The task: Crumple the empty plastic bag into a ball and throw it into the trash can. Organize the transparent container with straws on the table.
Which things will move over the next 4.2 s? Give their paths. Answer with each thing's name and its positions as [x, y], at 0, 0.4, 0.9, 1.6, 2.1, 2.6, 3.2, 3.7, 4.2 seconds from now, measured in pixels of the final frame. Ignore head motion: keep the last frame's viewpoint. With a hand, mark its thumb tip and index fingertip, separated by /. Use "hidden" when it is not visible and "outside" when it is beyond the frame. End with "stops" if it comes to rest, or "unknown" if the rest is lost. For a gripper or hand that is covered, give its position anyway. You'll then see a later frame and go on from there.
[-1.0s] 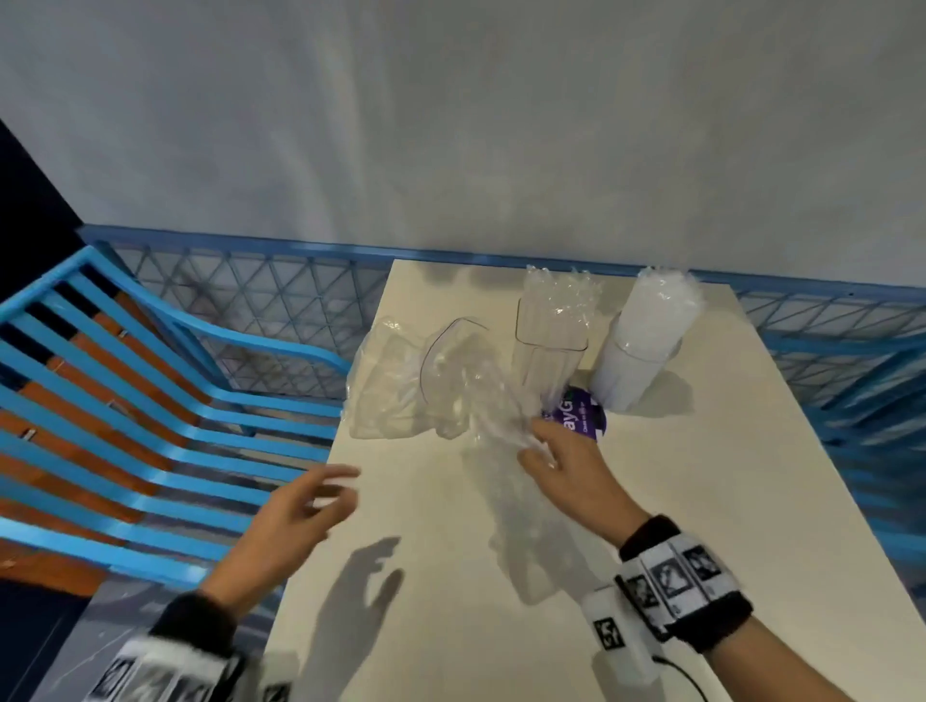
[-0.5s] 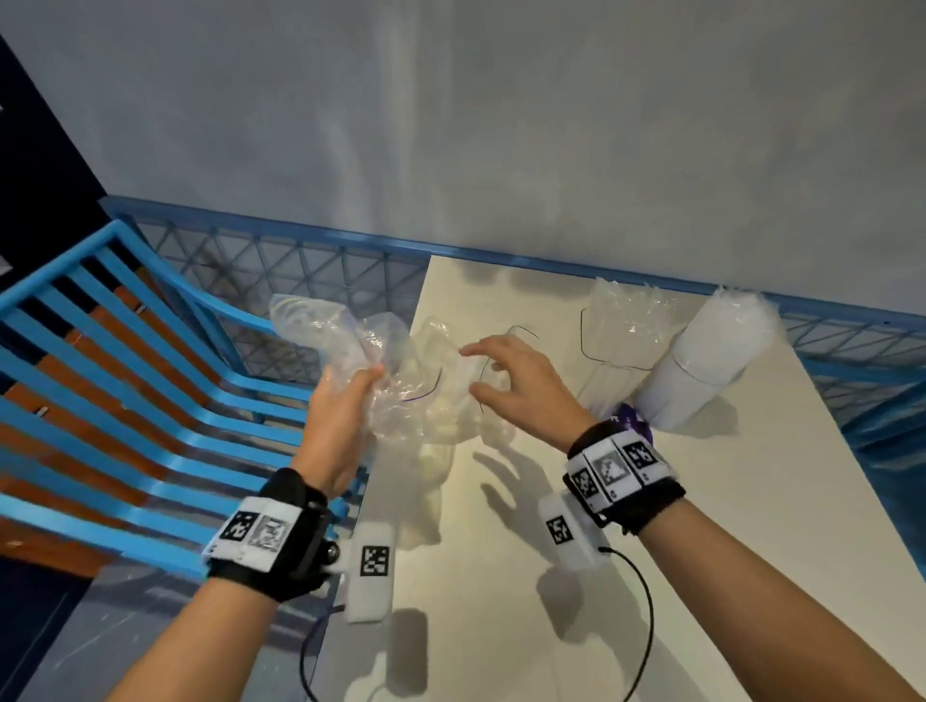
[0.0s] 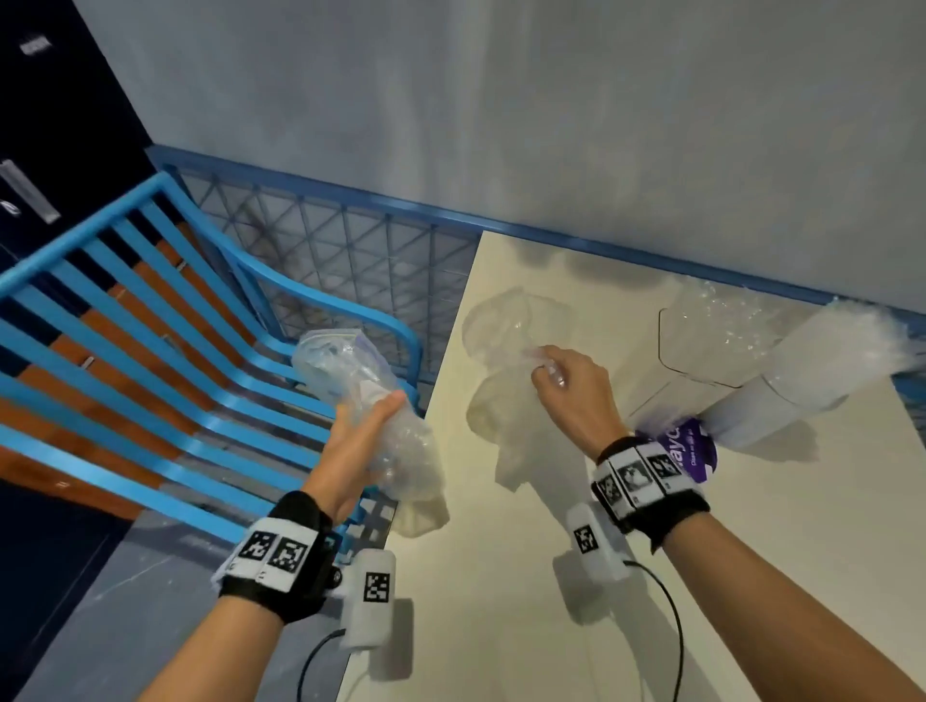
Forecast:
clear plastic zip bag: [370, 408] [498, 439] [607, 441] [708, 526] outside hidden hidden [900, 691] hidden
clear plastic bag: [514, 336] [509, 387] hidden hidden hidden hidden hidden hidden hidden
left hand: [404, 387]/[382, 376] [507, 378]/[512, 413] [626, 531]/[567, 363] [625, 493]/[659, 476] outside unknown
right hand: [535, 367]/[524, 345] [549, 438]/[525, 389] [626, 414]/[639, 400] [795, 626]/[742, 493] outside unknown

